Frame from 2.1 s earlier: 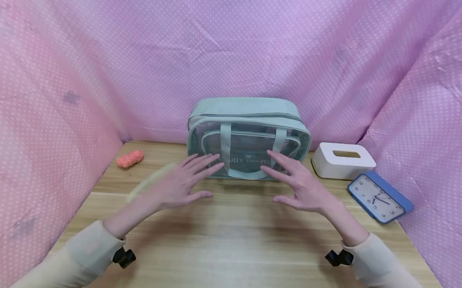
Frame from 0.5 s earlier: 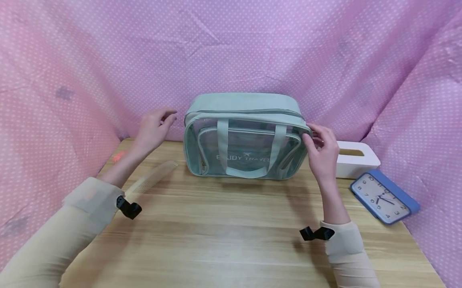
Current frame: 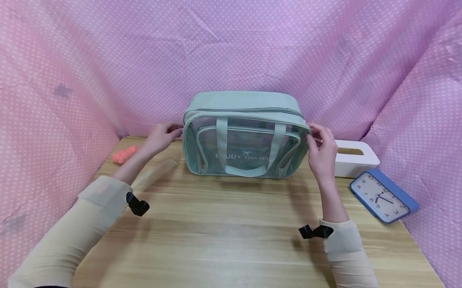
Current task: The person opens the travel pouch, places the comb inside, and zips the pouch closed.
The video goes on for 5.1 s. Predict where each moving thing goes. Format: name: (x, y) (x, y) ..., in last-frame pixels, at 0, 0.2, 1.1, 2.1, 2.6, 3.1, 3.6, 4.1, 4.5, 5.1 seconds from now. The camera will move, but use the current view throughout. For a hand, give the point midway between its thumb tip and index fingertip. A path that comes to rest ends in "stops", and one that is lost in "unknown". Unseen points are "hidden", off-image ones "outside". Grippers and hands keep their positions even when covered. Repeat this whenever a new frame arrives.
left hand: (178, 128) (181, 132) (180, 139) (175, 126) (173, 118) (176, 112) (187, 103) (198, 96) (211, 93) (228, 88)

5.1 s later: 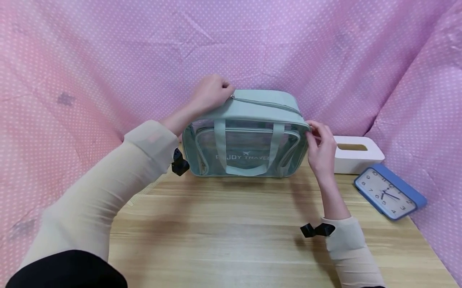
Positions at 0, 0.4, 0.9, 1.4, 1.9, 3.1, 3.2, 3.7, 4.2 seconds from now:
left hand: (223, 89) (238, 88) (251, 89) (271, 92) (288, 98) (295, 101) (290, 99) (221, 96) (180, 120)

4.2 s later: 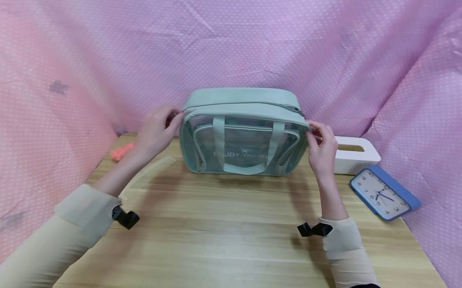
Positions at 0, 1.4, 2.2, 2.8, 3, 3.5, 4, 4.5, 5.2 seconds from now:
pale yellow comb: (147, 173) (154, 170) (155, 170) (151, 169) (150, 170) (147, 165) (145, 151) (143, 119) (165, 85)
left hand: (179, 115) (143, 176) (144, 178) (140, 175) (139, 176) (140, 171) (138, 161) (136, 124) (161, 88)
right hand: (307, 125) (307, 126) (308, 127) (308, 127) (311, 124) (293, 101) (272, 100) (265, 108) (267, 107)

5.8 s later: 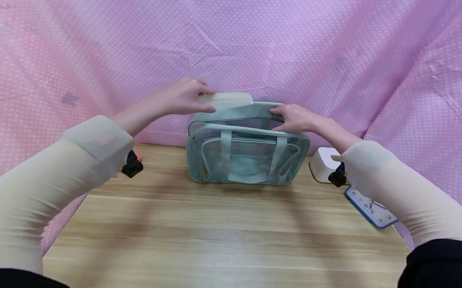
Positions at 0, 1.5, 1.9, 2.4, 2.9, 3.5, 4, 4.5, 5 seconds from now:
pale yellow comb: (221, 101) (245, 110) hidden hidden hidden hidden hidden hidden hidden
left hand: (212, 102) (237, 108) (236, 106) (235, 103) (238, 100) (244, 97) (260, 101) (278, 105) (301, 113)
right hand: (269, 120) (267, 116) (267, 116) (267, 115) (270, 108) (294, 106) (302, 125) (306, 136) (305, 139)

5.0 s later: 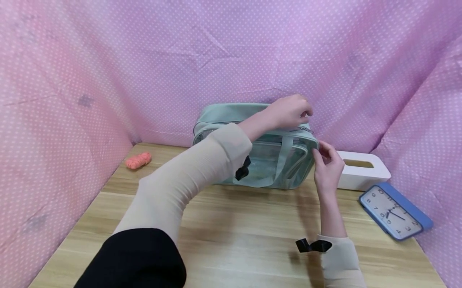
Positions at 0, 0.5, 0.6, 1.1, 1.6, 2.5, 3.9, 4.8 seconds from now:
left hand: (311, 117) (315, 126) (313, 127) (316, 127) (318, 127) (310, 120) (271, 109) (253, 104)

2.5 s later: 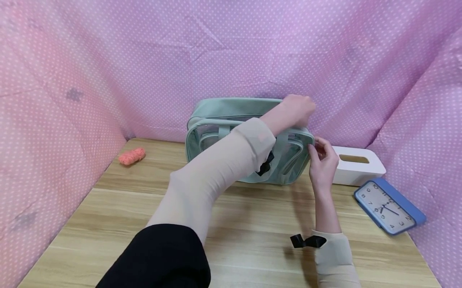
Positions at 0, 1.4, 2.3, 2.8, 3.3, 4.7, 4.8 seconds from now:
left hand: (306, 116) (267, 104) (248, 98) (238, 100) (219, 100) (180, 115) (178, 117)

